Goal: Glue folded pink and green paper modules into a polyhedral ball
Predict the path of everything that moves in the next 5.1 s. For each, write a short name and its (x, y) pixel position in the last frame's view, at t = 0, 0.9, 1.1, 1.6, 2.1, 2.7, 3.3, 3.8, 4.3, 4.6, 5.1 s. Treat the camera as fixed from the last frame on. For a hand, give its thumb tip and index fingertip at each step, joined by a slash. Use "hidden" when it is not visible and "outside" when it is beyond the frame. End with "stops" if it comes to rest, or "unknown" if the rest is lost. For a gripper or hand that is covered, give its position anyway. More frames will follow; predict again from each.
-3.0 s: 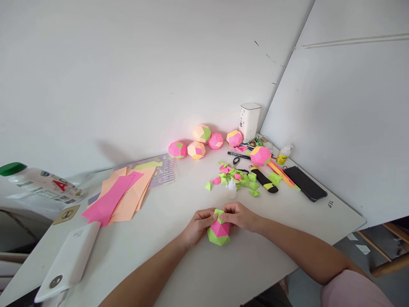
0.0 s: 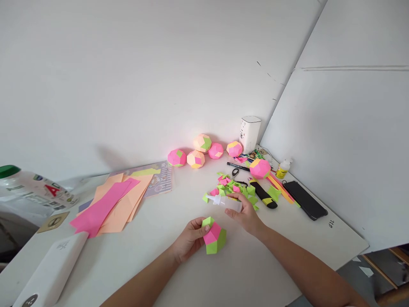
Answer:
small white glue bottle with pointed nozzle: (229, 203) (234, 213) stops
right hand: (225, 210)/(227, 197) (228, 219)/(232, 208) (227, 222)/(231, 210) (229, 215)/(232, 207) stops

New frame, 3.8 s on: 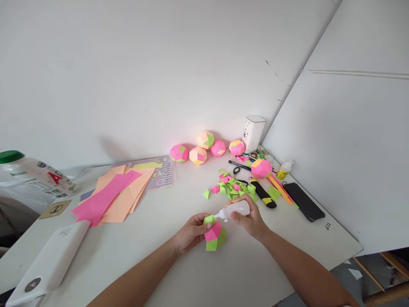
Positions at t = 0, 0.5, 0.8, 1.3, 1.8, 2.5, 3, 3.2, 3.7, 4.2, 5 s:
right hand: (231, 213)/(235, 205) (231, 213)/(234, 205) (231, 213)/(235, 205) (231, 213)/(235, 206) (231, 213)/(235, 205) (230, 214)/(234, 206) (229, 216)/(233, 207) (229, 216)/(233, 207) (231, 206)/(235, 205) (232, 205)/(236, 205) (232, 203)/(235, 207)

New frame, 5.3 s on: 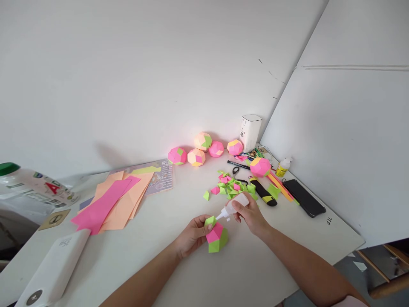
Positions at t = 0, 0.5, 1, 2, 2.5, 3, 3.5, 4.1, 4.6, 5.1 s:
small white glue bottle with pointed nozzle: (234, 206) (235, 213) (235, 214) (234, 212) (235, 213) (235, 211) (238, 206) (239, 201) (234, 198) (236, 194)
right hand: (233, 201)/(237, 203) (228, 218)/(232, 208) (228, 221)/(232, 209) (229, 216)/(232, 209) (229, 218)/(232, 208) (229, 216)/(232, 206) (236, 205)/(237, 203) (241, 192)/(241, 201) (238, 192)/(235, 199) (232, 201)/(235, 189)

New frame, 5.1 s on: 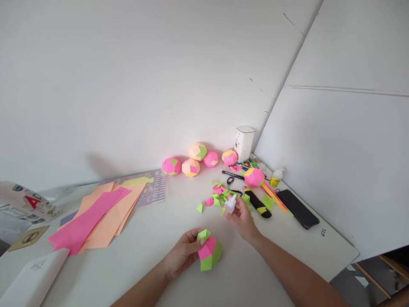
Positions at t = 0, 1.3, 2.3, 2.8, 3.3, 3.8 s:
small white glue bottle with pointed nozzle: (229, 206) (224, 212) stops
right hand: (225, 213)/(229, 200) (228, 224)/(225, 210) (210, 241)/(209, 240) stops

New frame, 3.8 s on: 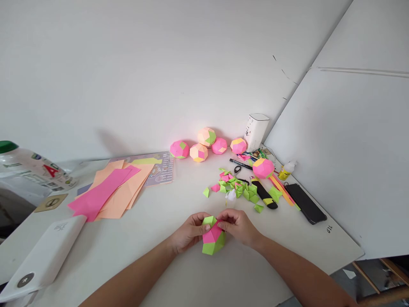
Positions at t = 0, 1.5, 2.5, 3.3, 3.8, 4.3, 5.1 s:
left hand: (211, 226)/(212, 222) (211, 227)/(212, 222) (212, 226)/(212, 222) (215, 227)/(216, 227) (211, 219)/(212, 225) (213, 223)/(212, 226) (214, 233)/(214, 233)
right hand: (217, 224)/(217, 223) (217, 227)/(215, 227) (218, 230)/(220, 229) (220, 229)/(220, 229) (218, 223)/(217, 217) (216, 225)/(220, 231) (218, 225)/(220, 229)

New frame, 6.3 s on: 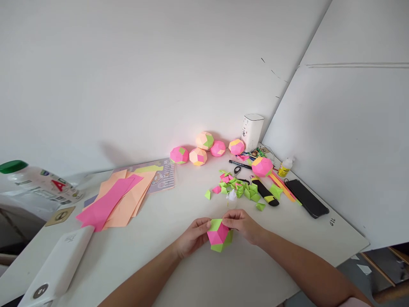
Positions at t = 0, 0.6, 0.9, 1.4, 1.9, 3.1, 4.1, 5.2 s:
small white glue bottle with pointed nozzle: (231, 199) (231, 199) (231, 199) (231, 199) (231, 199) (231, 199) (232, 200) (234, 213)
folded green paper module: (260, 206) (260, 206) (260, 206) (260, 206) (260, 206) (234, 221) (227, 225) (227, 225)
left hand: (213, 221)/(215, 230) (216, 228)/(215, 233) (217, 236)/(217, 238) (214, 233)/(216, 231) (217, 236)/(217, 236) (215, 233)/(213, 236) (214, 233)/(214, 232) (214, 230)/(212, 230)
right hand: (222, 220)/(224, 227) (219, 236)/(225, 233) (220, 234)/(229, 237) (222, 219)/(226, 228) (219, 227)/(227, 236) (237, 222)/(228, 226) (231, 209)/(230, 196) (231, 214)/(233, 208)

